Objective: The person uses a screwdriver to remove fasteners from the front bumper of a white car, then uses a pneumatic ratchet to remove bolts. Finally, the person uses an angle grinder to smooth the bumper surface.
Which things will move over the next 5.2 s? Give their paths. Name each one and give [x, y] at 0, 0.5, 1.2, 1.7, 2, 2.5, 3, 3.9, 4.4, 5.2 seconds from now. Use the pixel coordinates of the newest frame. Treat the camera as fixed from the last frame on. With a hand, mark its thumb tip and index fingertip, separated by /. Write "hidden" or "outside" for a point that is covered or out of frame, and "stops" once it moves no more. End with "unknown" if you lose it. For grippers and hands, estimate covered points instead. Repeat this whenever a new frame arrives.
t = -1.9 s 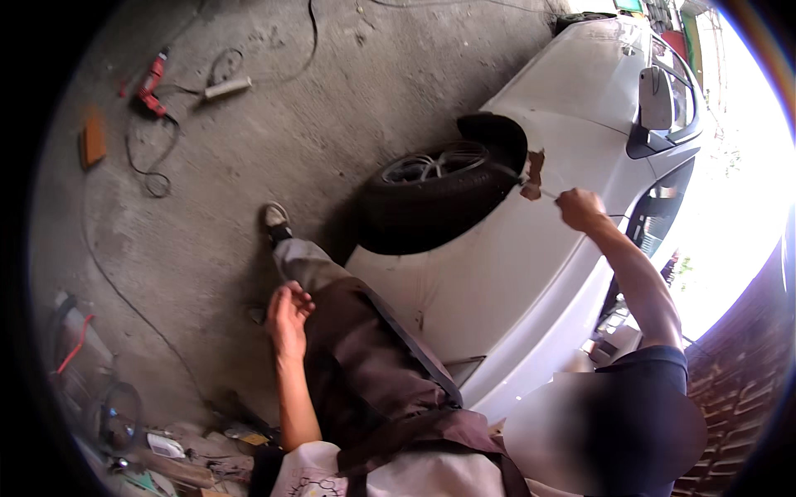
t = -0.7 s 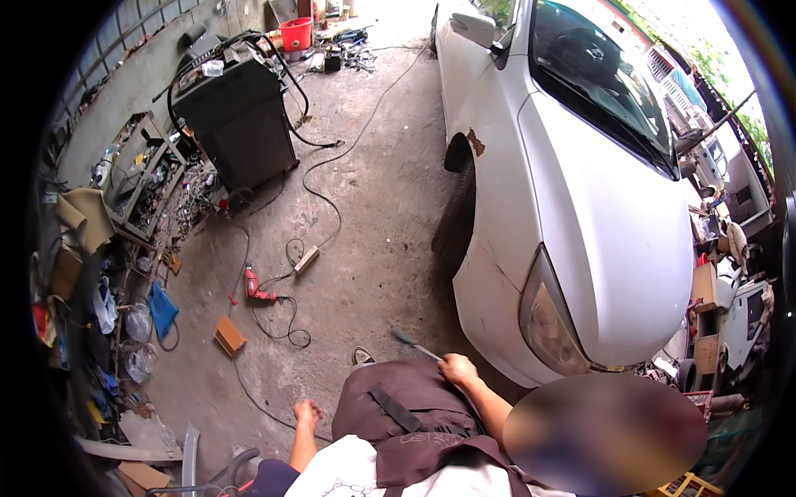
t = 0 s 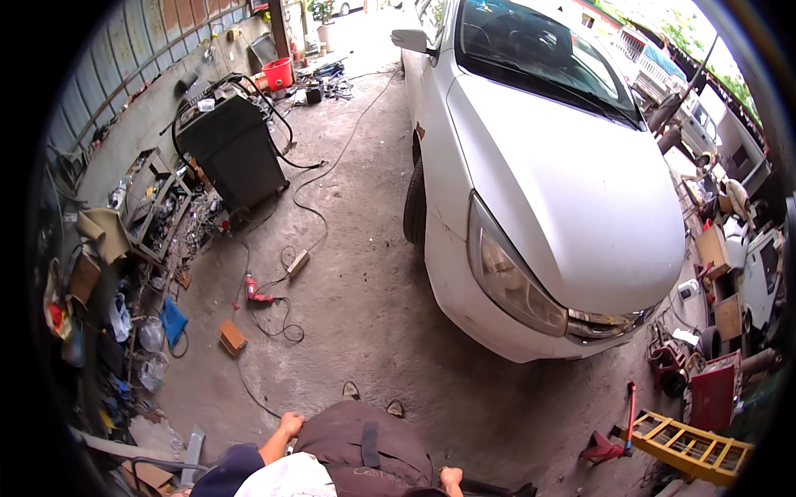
dark-handled screwdriver: hidden hidden [373, 405] [369, 339] [367, 300] [367, 242] [385, 397] hidden hidden hidden
left hand: [302, 419]/[303, 423] [288, 418]/[292, 421] [258, 420]/[260, 420] [270, 389]/[273, 392] [261, 379]/[262, 382] [258, 291]/[260, 293] [282, 227]/[282, 230] [459, 265]/[468, 260] [489, 311]/[479, 312] [616, 307]/[611, 299]
right hand: [444, 469]/[441, 469] [456, 423]/[457, 430] [382, 428]/[389, 429] [400, 492]/[403, 495] [381, 412]/[383, 417] [365, 265]/[367, 270] [367, 382]/[368, 386] [363, 402]/[354, 405] [416, 436]/[408, 439] [584, 448]/[577, 451]

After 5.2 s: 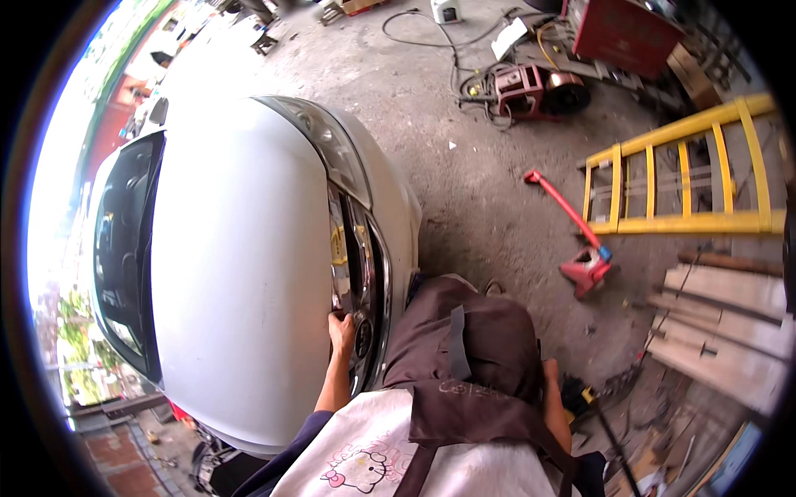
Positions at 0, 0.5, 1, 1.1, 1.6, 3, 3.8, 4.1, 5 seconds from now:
dark-handled screwdriver: hidden hidden hidden hidden hidden [310, 21] [306, 31] [309, 37] [275, 59]
left hand: [350, 313]/[342, 311] [376, 204]/[376, 210] [356, 154]/[369, 164] [352, 158]/[369, 164] [368, 184]/[384, 183] [337, 89]/[343, 91] [240, 109]/[244, 111] [217, 122]/[218, 129] [184, 176]/[178, 175]
right hand: [539, 359]/[538, 364] [570, 243]/[567, 246] [547, 184]/[547, 189] [546, 159]/[547, 164] [474, 69]/[477, 74] [312, 20]/[308, 21] [307, 31]/[305, 33] [309, 35]/[310, 37] [276, 54]/[278, 57]

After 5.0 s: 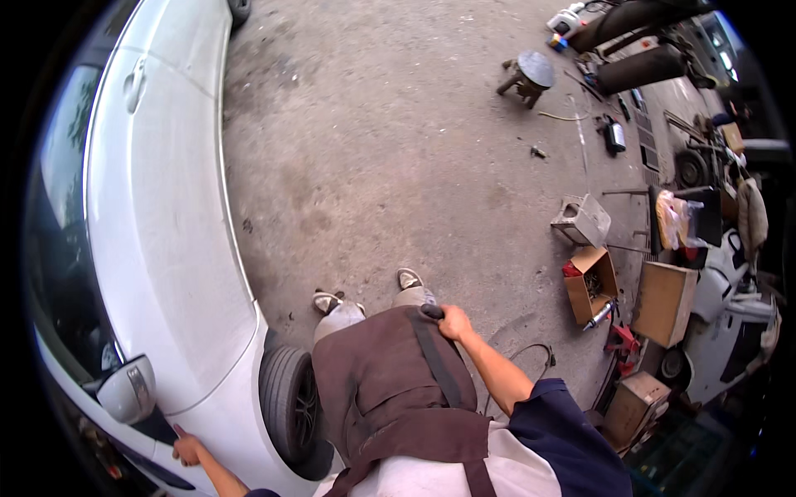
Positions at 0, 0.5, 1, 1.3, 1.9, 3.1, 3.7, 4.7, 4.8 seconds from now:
dark-handled screwdriver: [434, 312] [495, 357] [536, 364] [568, 319] hidden hidden hidden hidden hidden
metal tie rod end (makeshift hammer): [537, 152] [537, 152] [537, 152] [537, 152] [537, 152] [518, 253] [394, 298] [269, 296] [264, 294]
left hand: [171, 418]/[178, 454] [234, 340]/[230, 350] [607, 274]/[604, 267] [453, 308]/[446, 307] [497, 279]/[484, 288] [549, 287]/[529, 287] [420, 376]/[414, 380] [271, 314]/[268, 312] [270, 312]/[267, 310]
right hand: [443, 321]/[441, 312] [488, 360]/[488, 364] [527, 366]/[525, 369] [565, 326]/[561, 329] [570, 307]/[567, 309] [517, 255]/[525, 258] [403, 302]/[411, 307] [268, 304]/[270, 301] [268, 301]/[269, 298]

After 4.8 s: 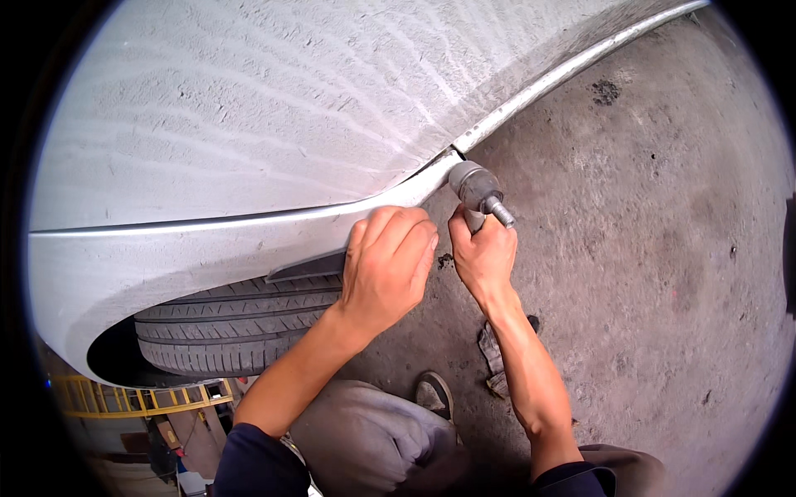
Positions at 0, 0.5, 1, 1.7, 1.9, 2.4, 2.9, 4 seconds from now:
metal tie rod end (makeshift hammer): [476, 195] [577, 251] [599, 344] [568, 273] [509, 199] [529, 237] [556, 285] [516, 204]
left hand: [428, 243]/[431, 232] [419, 238]/[422, 232] [406, 237]/[414, 231] [405, 236]/[411, 234] [412, 221]/[418, 221] [404, 230]/[393, 233] [369, 217]/[366, 220] [401, 190]/[372, 209]
right hand: [459, 214]/[470, 214] [506, 218]/[506, 240] [481, 230]/[492, 247] [492, 225]/[499, 249] [472, 203]/[480, 216] [481, 233]/[479, 247] [471, 231]/[485, 236] [488, 217]/[486, 235]

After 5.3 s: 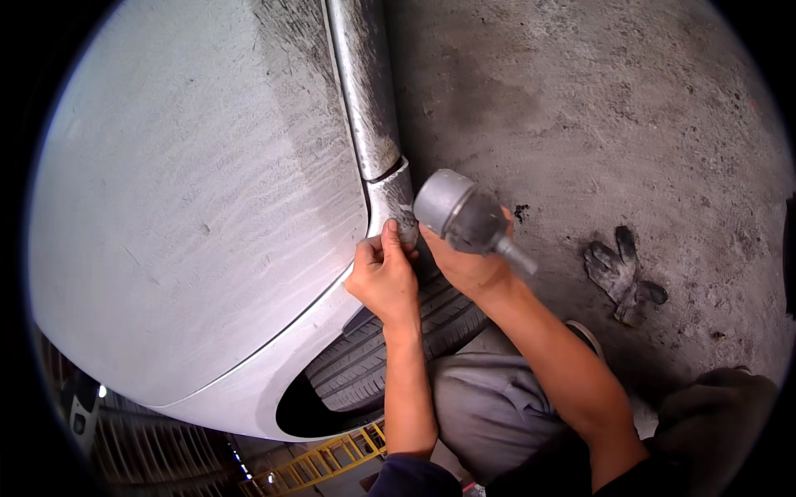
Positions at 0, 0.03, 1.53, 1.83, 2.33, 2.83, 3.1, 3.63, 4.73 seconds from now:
metal tie rod end (makeshift hammer): [460, 216] [489, 233] [595, 313] [480, 177] [501, 159] [572, 139] [580, 142] [576, 154] [573, 156]
left hand: [390, 221]/[394, 239] [392, 221]/[395, 240] [405, 224]/[438, 218] [399, 220]/[431, 212] [414, 207]/[442, 202] [402, 186]/[432, 183] [355, 218]/[372, 209] [407, 244]/[395, 229] [403, 245]/[397, 234]
right hand: [423, 221]/[445, 213] [422, 218]/[445, 211] [456, 216]/[476, 231] [451, 189]/[467, 201] [498, 187]/[511, 186] [558, 164]/[578, 162] [576, 174]/[591, 177] [579, 197]/[585, 194] [577, 196]/[582, 196]

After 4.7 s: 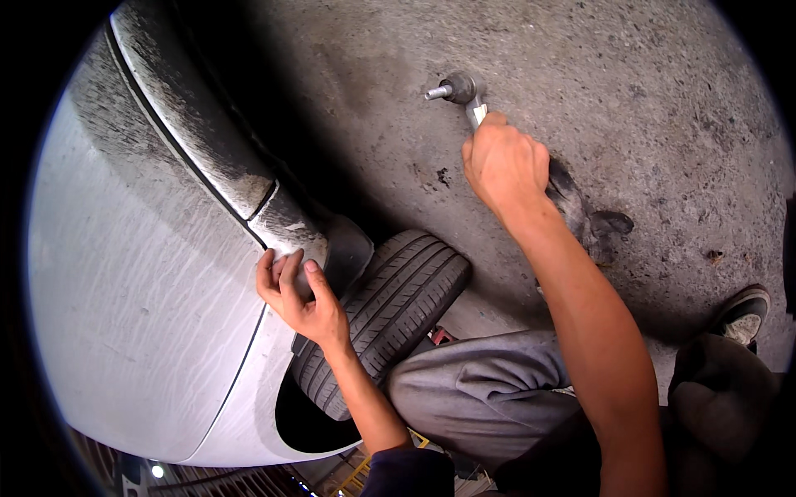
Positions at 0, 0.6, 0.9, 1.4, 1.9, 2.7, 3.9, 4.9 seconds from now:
metal tie rod end (makeshift hammer): [469, 99] [468, 100] [450, 116] [457, 121] [467, 116] [618, 411] outside outside
left hand: [309, 262]/[300, 254] [311, 261]/[303, 253] [311, 260]/[303, 252] [329, 258]/[314, 247] [321, 216]/[294, 192] [572, 449]/[576, 433] [594, 454]/[599, 437] outside
right hand: [488, 142]/[496, 139] [485, 142]/[495, 139] [479, 148]/[483, 145] [480, 153]/[489, 147] [482, 147]/[505, 132] [614, 417]/[607, 432] outside outside

